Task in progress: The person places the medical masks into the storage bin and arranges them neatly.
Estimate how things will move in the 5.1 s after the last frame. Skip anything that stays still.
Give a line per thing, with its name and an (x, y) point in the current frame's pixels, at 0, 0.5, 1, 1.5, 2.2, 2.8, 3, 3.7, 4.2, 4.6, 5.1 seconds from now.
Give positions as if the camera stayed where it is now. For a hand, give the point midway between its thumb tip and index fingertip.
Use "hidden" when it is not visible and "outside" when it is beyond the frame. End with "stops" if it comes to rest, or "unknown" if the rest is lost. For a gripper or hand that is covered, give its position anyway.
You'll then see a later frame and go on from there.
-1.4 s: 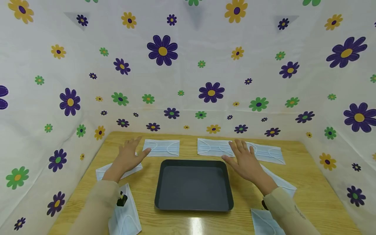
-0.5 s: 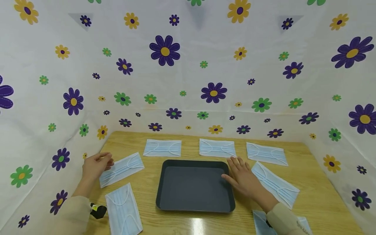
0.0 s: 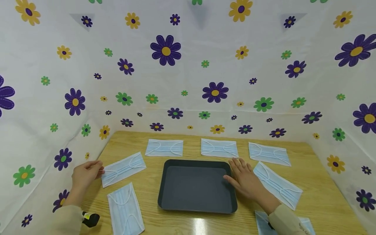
left hand: (104, 161) (98, 168) (98, 173) (103, 175) (106, 173) (104, 172) (105, 171) (105, 169) (109, 168) stops

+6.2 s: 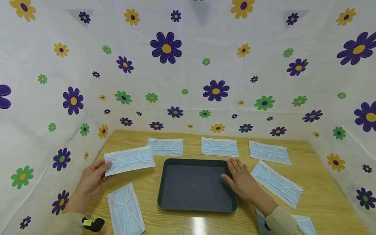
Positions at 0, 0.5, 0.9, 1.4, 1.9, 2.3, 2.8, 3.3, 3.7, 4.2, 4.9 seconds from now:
light blue medical mask: (129, 161) (140, 161) (149, 163) (154, 166) (160, 169) (167, 173) (170, 174) (175, 176) (180, 179) (183, 179) (191, 181)
left hand: (116, 157) (126, 159) (136, 158) (141, 160) (146, 162) (154, 164) (159, 165) (164, 166) (168, 167) (169, 168) (178, 171)

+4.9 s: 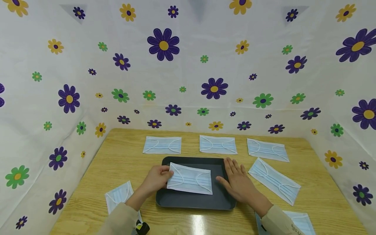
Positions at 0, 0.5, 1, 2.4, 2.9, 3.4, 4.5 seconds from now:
left hand: (176, 170) (173, 168) (173, 171) (160, 156) (149, 150) (143, 145) (143, 142)

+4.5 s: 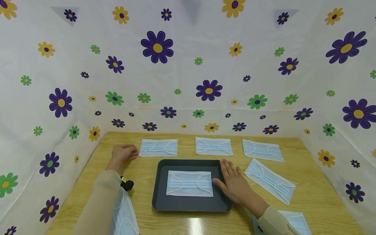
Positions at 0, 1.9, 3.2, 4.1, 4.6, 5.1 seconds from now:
light blue medical mask: (159, 148) (159, 148) (154, 149) (154, 149) (152, 149) (150, 149)

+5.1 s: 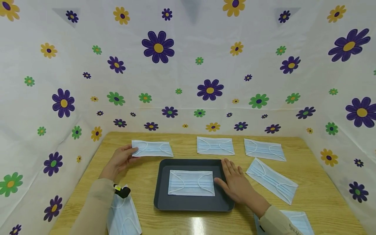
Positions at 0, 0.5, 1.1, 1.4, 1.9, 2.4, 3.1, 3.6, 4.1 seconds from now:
light blue medical mask: (152, 149) (151, 150) (153, 153) (152, 149) (153, 149) (160, 153) (170, 160) (179, 167) (187, 173)
left hand: (140, 145) (140, 145) (143, 148) (142, 145) (142, 145) (148, 148) (159, 153) (168, 158) (175, 162)

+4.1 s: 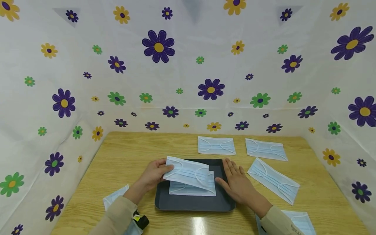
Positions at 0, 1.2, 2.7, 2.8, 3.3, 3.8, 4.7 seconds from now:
light blue medical mask: (187, 173) (192, 179) stops
left hand: (176, 162) (182, 170) (177, 168) (177, 168) (177, 167) (175, 166) (152, 161)

